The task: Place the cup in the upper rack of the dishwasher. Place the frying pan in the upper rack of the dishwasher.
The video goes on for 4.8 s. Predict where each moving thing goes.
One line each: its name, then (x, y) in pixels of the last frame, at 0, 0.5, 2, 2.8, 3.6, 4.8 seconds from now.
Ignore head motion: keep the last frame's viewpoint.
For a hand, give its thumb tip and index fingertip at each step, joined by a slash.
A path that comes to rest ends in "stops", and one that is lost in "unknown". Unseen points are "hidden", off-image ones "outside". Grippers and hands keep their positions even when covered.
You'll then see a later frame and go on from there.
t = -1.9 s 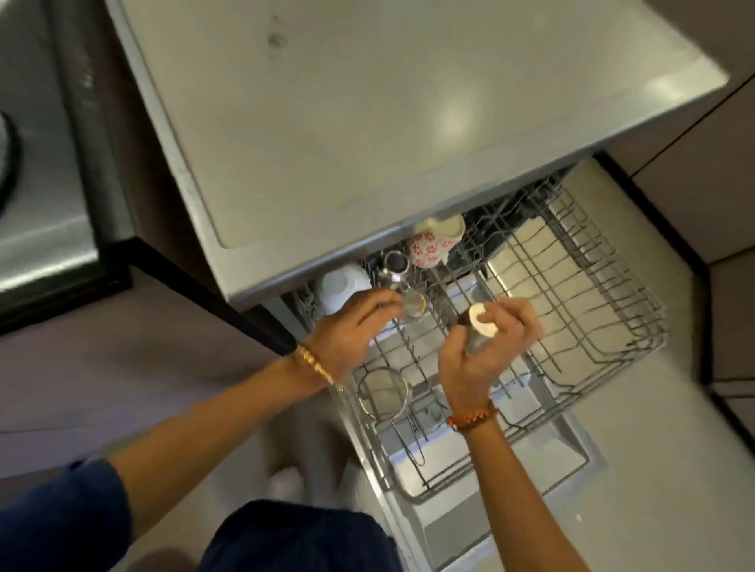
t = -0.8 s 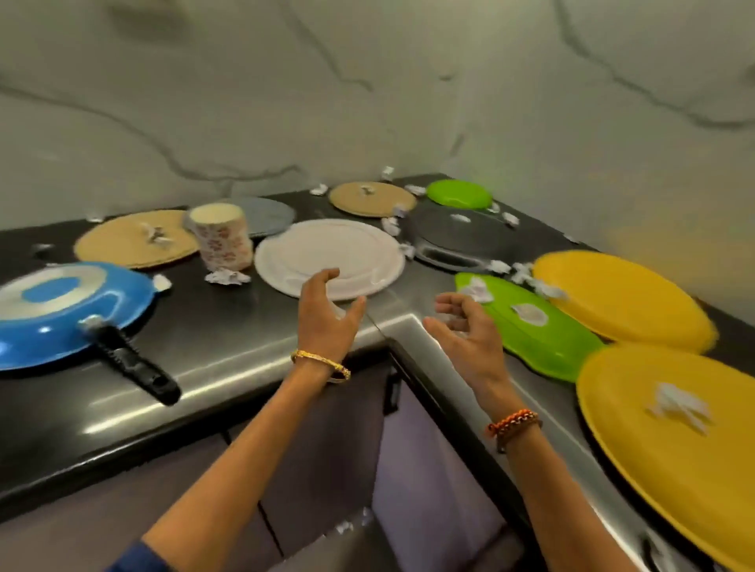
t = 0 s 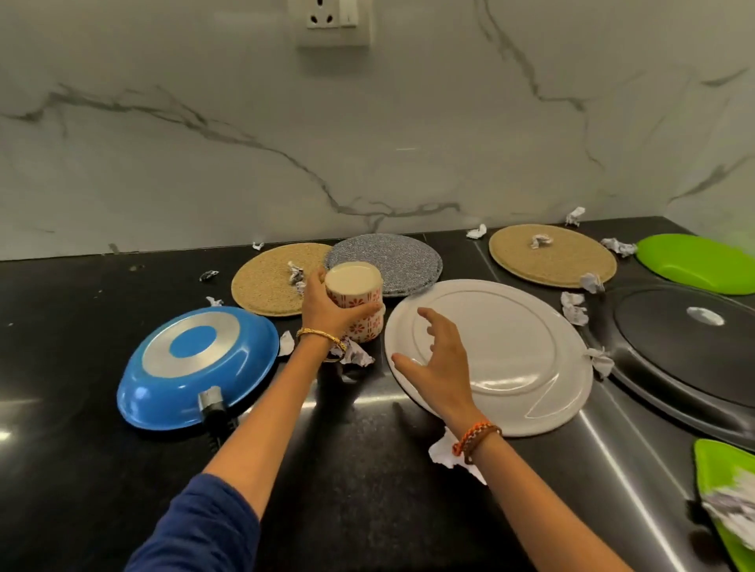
cream cup with red flowers: (356, 300) (387, 265) hidden hidden hidden hidden
left hand: (377, 303)/(328, 269) (421, 283)/(381, 236) unknown
right hand: (393, 355)/(417, 309) (429, 320)/(457, 282) unknown

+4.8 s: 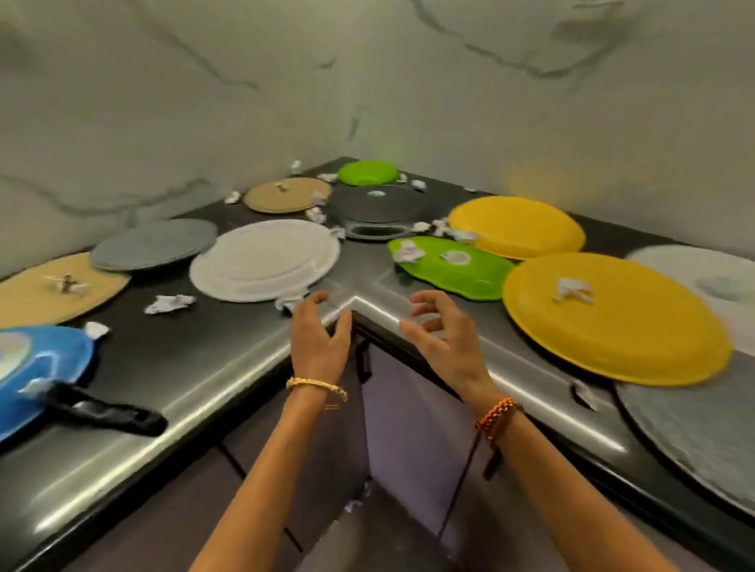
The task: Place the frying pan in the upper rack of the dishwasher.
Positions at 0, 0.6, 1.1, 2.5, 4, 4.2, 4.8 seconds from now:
blue frying pan: (33, 372) (33, 372) (11, 364) (641, 288) hidden hidden outside
left hand: (345, 309)/(327, 292) (8, 377)/outside outside (523, 264)/(542, 286) outside outside outside
right hand: (397, 319)/(407, 300) (135, 409)/(131, 364) (134, 376)/(139, 359) (621, 442)/(649, 453) unknown

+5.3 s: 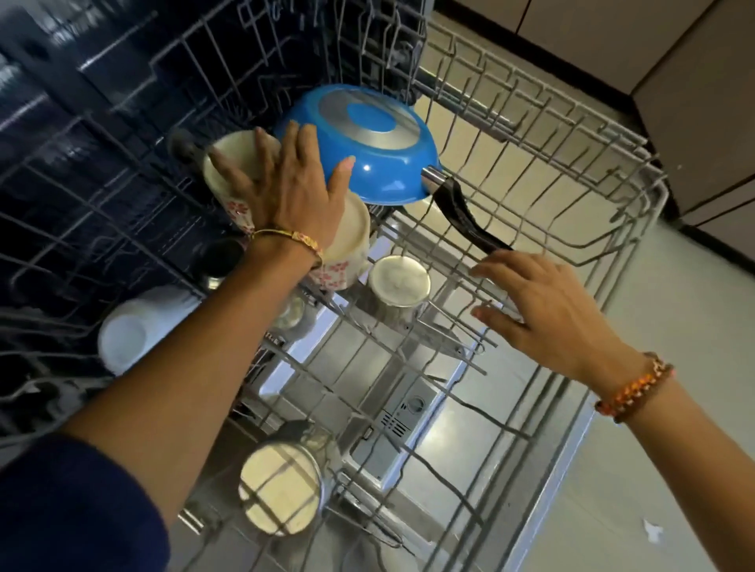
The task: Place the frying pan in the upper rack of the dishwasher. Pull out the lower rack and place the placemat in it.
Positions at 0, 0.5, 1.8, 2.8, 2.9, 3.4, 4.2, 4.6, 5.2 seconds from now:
upper dishwasher wire rack: (342, 295) (323, 294) (325, 260) (171, 152) (173, 153) (191, 169) stops
lower dishwasher wire rack: hidden hidden hidden (306, 269) (306, 269) (306, 269) (281, 254) (304, 277) (368, 326)
left hand: (351, 155)/(305, 135) (501, 377)/(434, 320) (435, 409)/(393, 374) (207, 243)/(201, 255) (205, 240)/(202, 248) (297, 305)/(266, 283) (335, 311)/(301, 281) (383, 348)/(355, 322) (508, 456)/(474, 415)
right hand: (467, 305)/(470, 268) (524, 301)/(520, 271) (513, 323)/(501, 313) (285, 171)/(291, 173) (292, 175)/(285, 167) (378, 276)/(358, 235) (360, 281)/(318, 259) (407, 313)/(371, 298) (531, 414)/(498, 387)

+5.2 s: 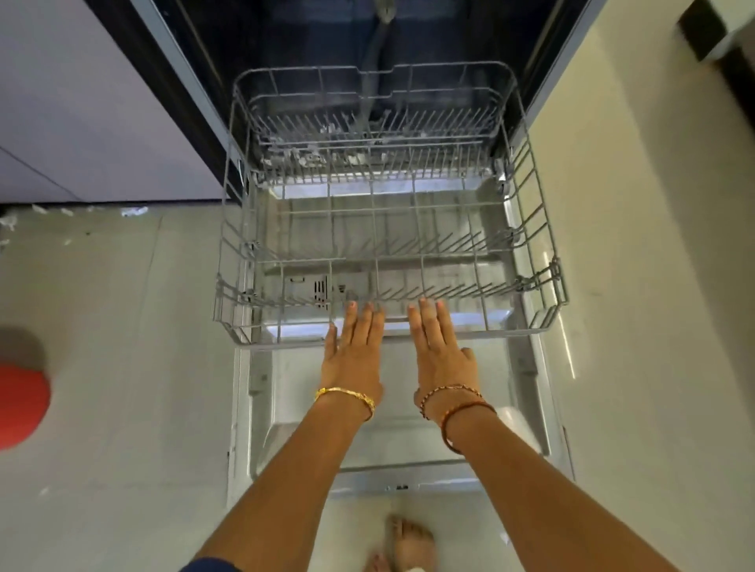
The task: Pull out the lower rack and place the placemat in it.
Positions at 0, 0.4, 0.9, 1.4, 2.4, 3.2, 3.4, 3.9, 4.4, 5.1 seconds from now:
lower dishwasher wire rack: (383, 212) (388, 222) (408, 195) stops
left hand: (365, 363)/(374, 294) (362, 389)/(376, 323) (189, 326)/(242, 272) unknown
right hand: (425, 367)/(418, 295) (427, 400)/(416, 322) (442, 229)/(466, 150) unknown

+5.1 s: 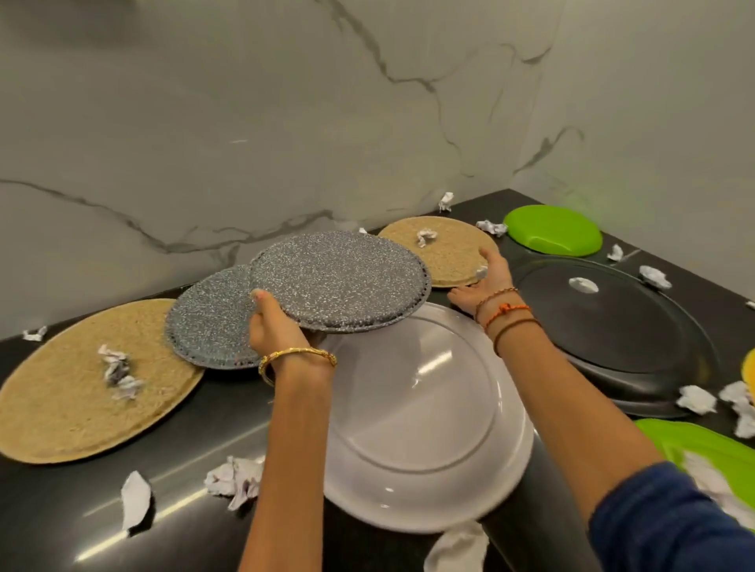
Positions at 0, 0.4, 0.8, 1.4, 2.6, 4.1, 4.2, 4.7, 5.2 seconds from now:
grey speckled round placemat: (339, 280) (351, 266) (360, 243) (744, 382) hidden hidden hidden hidden hidden
tan speckled round placemat: (439, 249) (443, 241) (463, 163) outside hidden hidden hidden hidden hidden
left hand: (262, 286)/(283, 300) (281, 275)/(300, 283) (311, 268)/(320, 268) (518, 256)/(564, 278) unknown
right hand: (471, 243)/(458, 262) (461, 262)/(465, 260) (488, 192)/(496, 189) outside unknown

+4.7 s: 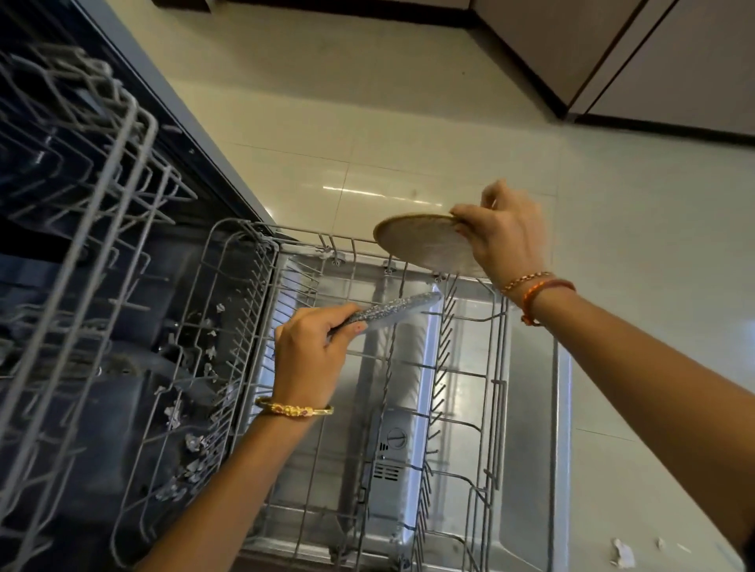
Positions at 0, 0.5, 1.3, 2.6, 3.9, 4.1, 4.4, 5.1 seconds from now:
grey speckled round placemat: (387, 311) (422, 295) (451, 255) hidden hidden hidden hidden hidden
tan speckled round placemat: (434, 243) (460, 234) (460, 234) (460, 234) hidden hidden hidden hidden
left hand: (358, 323)/(352, 296) (380, 298)/(377, 276) (402, 224)/(409, 202) unknown
right hand: (460, 224)/(459, 215) (476, 278)/(464, 264) (514, 254)/(512, 235) unknown

